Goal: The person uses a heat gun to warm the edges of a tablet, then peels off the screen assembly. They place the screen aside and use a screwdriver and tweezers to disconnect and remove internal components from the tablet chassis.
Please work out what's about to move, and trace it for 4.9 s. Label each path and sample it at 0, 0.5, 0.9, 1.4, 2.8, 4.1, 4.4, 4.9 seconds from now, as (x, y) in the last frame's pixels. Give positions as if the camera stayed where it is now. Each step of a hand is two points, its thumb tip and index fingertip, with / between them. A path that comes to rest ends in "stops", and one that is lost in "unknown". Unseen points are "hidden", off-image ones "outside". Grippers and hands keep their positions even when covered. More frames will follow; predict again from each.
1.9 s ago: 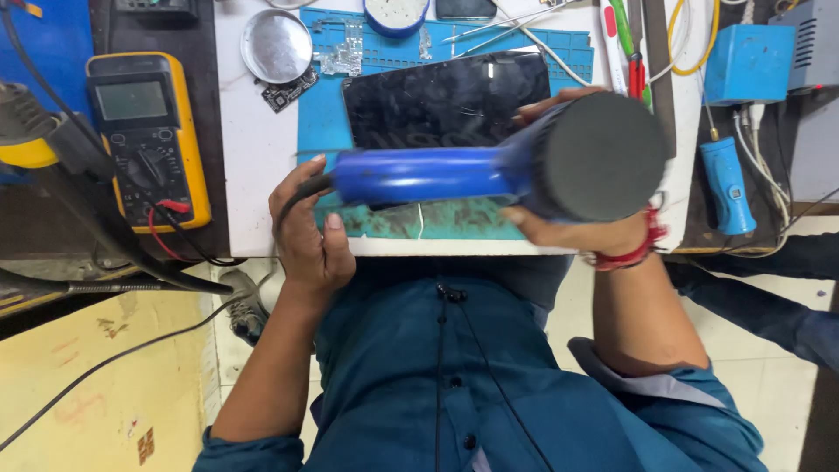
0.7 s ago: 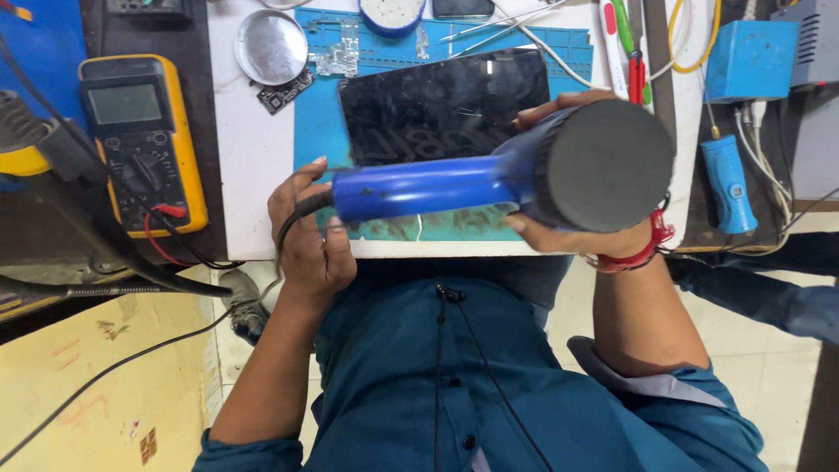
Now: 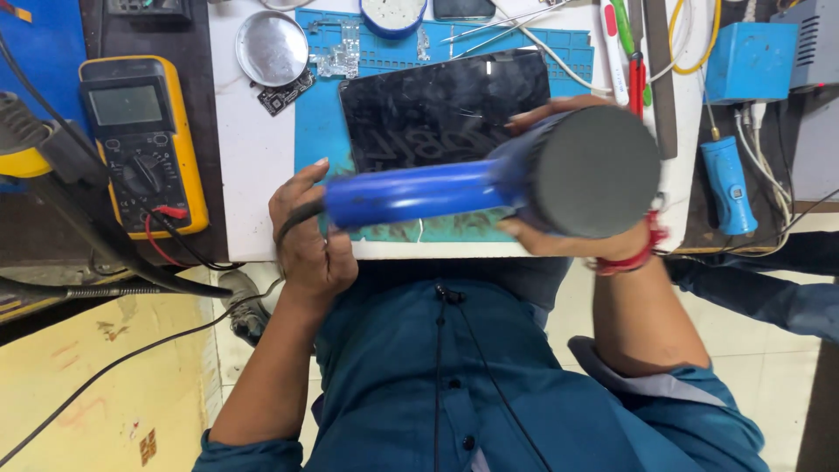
blue heat gun: (531, 180) (532, 170) (458, 185) (436, 199) (474, 183) (226, 142) stops
black tablet with cracked screen: (444, 121) (444, 121) (444, 121) (444, 121) (444, 121) (444, 121) (444, 121) (463, 120)
left hand: (339, 219)/(335, 184) (334, 221)/(327, 186) (342, 214)/(340, 181) (340, 223)/(338, 191) (425, 246)/(397, 202) (369, 263)/(335, 214) (399, 251)/(355, 195) (399, 263)/(355, 210)
right hand: (501, 225)/(554, 105) (497, 219)/(546, 97) (451, 237)/(488, 114) (427, 250)/(498, 127) (470, 237)/(516, 121) (559, 201)/(539, 206) (532, 195)/(524, 204) (519, 198)/(510, 210)

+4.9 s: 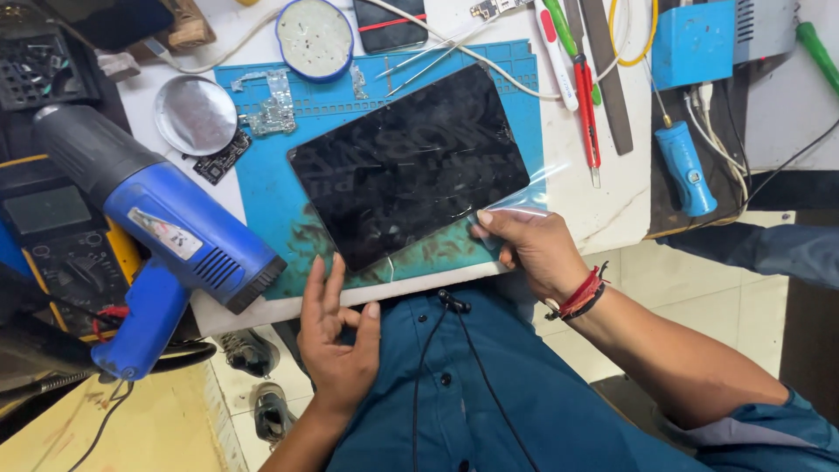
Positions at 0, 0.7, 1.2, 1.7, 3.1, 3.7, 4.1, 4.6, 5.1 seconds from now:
black tablet with cracked screen: (408, 168) (418, 169) (416, 175) (414, 179) (434, 177) (458, 169) (455, 168) (456, 186) (464, 174)
thin clear plastic sheet: (520, 199) (512, 218) (490, 231) (485, 237) (477, 248) (486, 243) (497, 238) (543, 208) (542, 136)
left hand: (372, 306)/(317, 260) (360, 316)/(330, 267) (362, 323)/(335, 275) (367, 328)/(337, 279) (393, 335)/(337, 276) (439, 290)/(336, 177) (435, 285)/(341, 179) (414, 301)/(337, 183) (470, 261)/(406, 137)
right hand: (485, 215)/(479, 226) (478, 230)/(468, 239) (461, 244)/(451, 251) (433, 264)/(425, 269) (425, 277)/(415, 285) (483, 244)/(472, 256) (516, 224)/(504, 236) (573, 177)/(564, 181) (563, 125)/(555, 129)

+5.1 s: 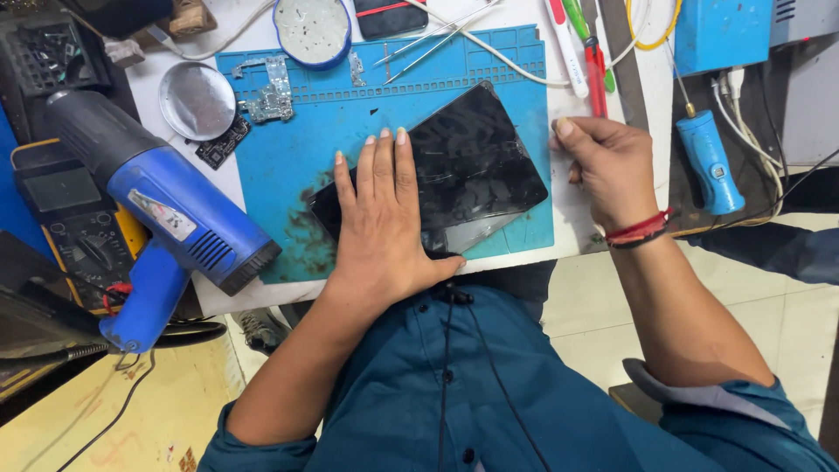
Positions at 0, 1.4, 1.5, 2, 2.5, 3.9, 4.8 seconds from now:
black tablet with cracked screen: (439, 177) (423, 213) (424, 214) (419, 219) (419, 217) (425, 221) (431, 214)
thin clear plastic sheet: (540, 135) (461, 132) (455, 134) (421, 138) (394, 136) (413, 144) (501, 96)
left hand: (461, 261)/(395, 136) (424, 290)/(429, 153) (423, 289)/(428, 154) (410, 292)/(330, 187) (397, 293)/(303, 219) (399, 293)/(310, 221) (433, 296)/(375, 208)
right hand: (561, 124)/(555, 128) (470, 132)/(472, 120) (458, 131)/(461, 121) (439, 153)/(437, 128) (412, 148)/(416, 135) (438, 160)/(440, 139) (515, 162)/(517, 140)

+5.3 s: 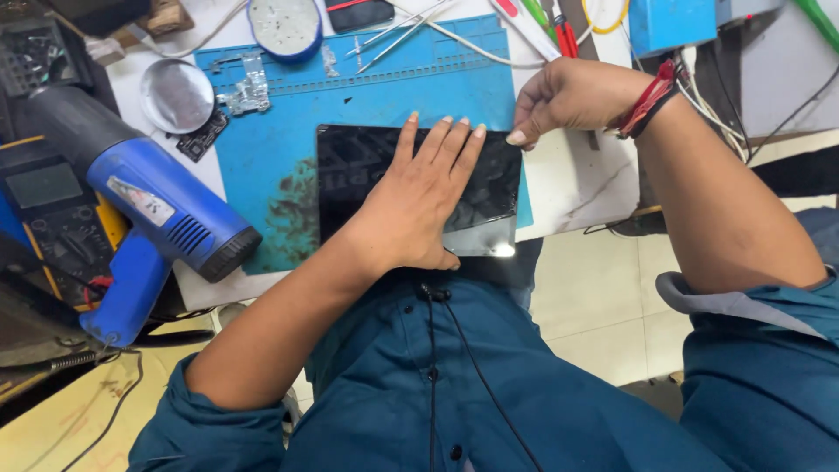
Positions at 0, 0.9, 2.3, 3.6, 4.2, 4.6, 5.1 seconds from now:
black tablet with cracked screen: (417, 194) (413, 191) (416, 190) (426, 173) (411, 176) (411, 173) (421, 165)
thin clear plastic sheet: (527, 98) (533, 76) (539, 95) stops
left hand: (455, 268)/(476, 129) (465, 263)/(486, 124) (463, 269)/(453, 115) (397, 258)/(343, 211) (421, 285)/(406, 239) (432, 270)/(425, 231) (457, 214)/(461, 165)
right hand: (518, 142)/(526, 138) (533, 88)/(536, 97) (491, 263)/(488, 115) (498, 256)/(484, 118) (488, 261)/(470, 128) (487, 267)/(480, 129) (498, 256)/(488, 125)

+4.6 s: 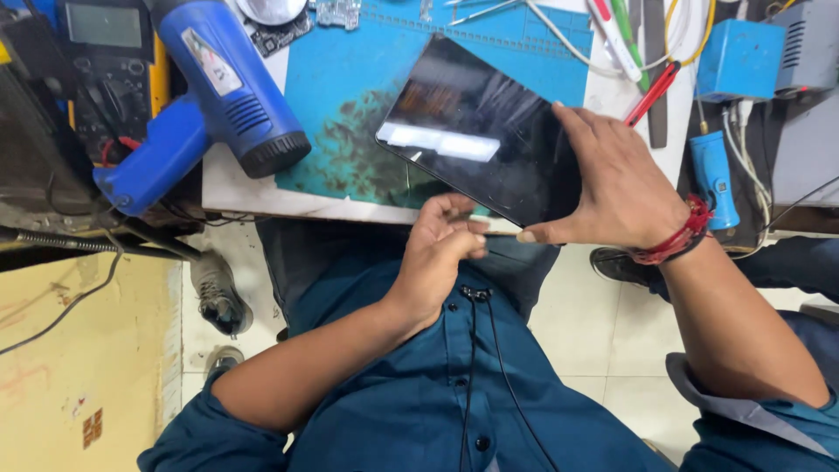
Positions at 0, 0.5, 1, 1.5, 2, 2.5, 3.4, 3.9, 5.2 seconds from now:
black tablet with cracked screen: (482, 131) (494, 126) (501, 68) (432, 133) (431, 136) (435, 134) (460, 60) (488, 35) (497, 58)
left hand: (475, 232)/(474, 196) (522, 177)/(527, 140) (455, 150)/(560, 96) (434, 240)/(458, 80) (439, 239)/(470, 87) (444, 230)/(476, 85) (365, 21)/(494, 23) outside (343, 36)/(477, 0)
right hand: (532, 241)/(564, 102) (551, 228)/(569, 104) (508, 229)/(571, 91) (472, 277)/(518, 129) (475, 274)/(523, 128) (480, 271)/(522, 126) (673, 72)/(595, 50) (757, 40)/(649, 14) (654, 75)/(671, 47)

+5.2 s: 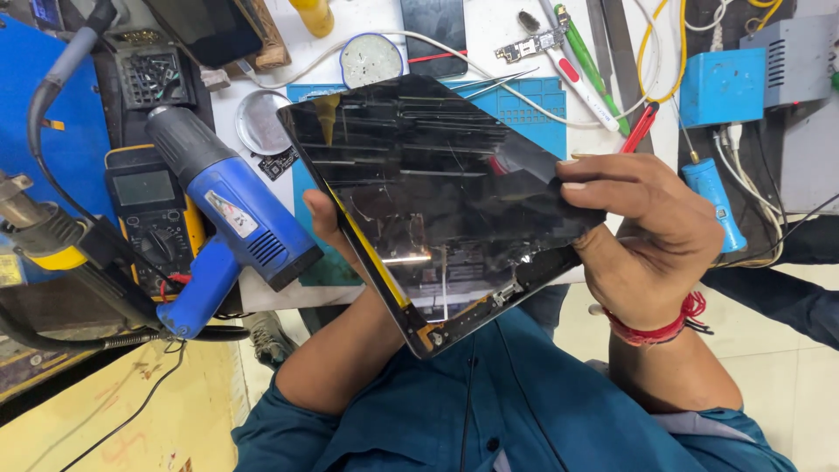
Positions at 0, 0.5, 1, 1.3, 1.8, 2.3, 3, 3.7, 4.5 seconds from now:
black tablet with cracked screen: (435, 203) (437, 199) (434, 196) (431, 193) (417, 196) (431, 215) (414, 218) (432, 235) (428, 236)
left hand: (310, 193)/(416, 144) (305, 180)/(421, 124) (310, 185)/(393, 127) (317, 187)/(409, 128) (335, 195)/(444, 138) (363, 242)/(424, 215) (457, 319)/(491, 270) (464, 335)/(500, 307) (458, 335)/(496, 310)
right hand: (563, 216)/(577, 186) (570, 191)/(586, 167) (557, 201)/(575, 172) (556, 199)/(571, 174) (558, 207)/(566, 183) (549, 259)/(561, 256) (446, 355)/(464, 189) (451, 356)/(463, 219) (453, 358)/(472, 219)

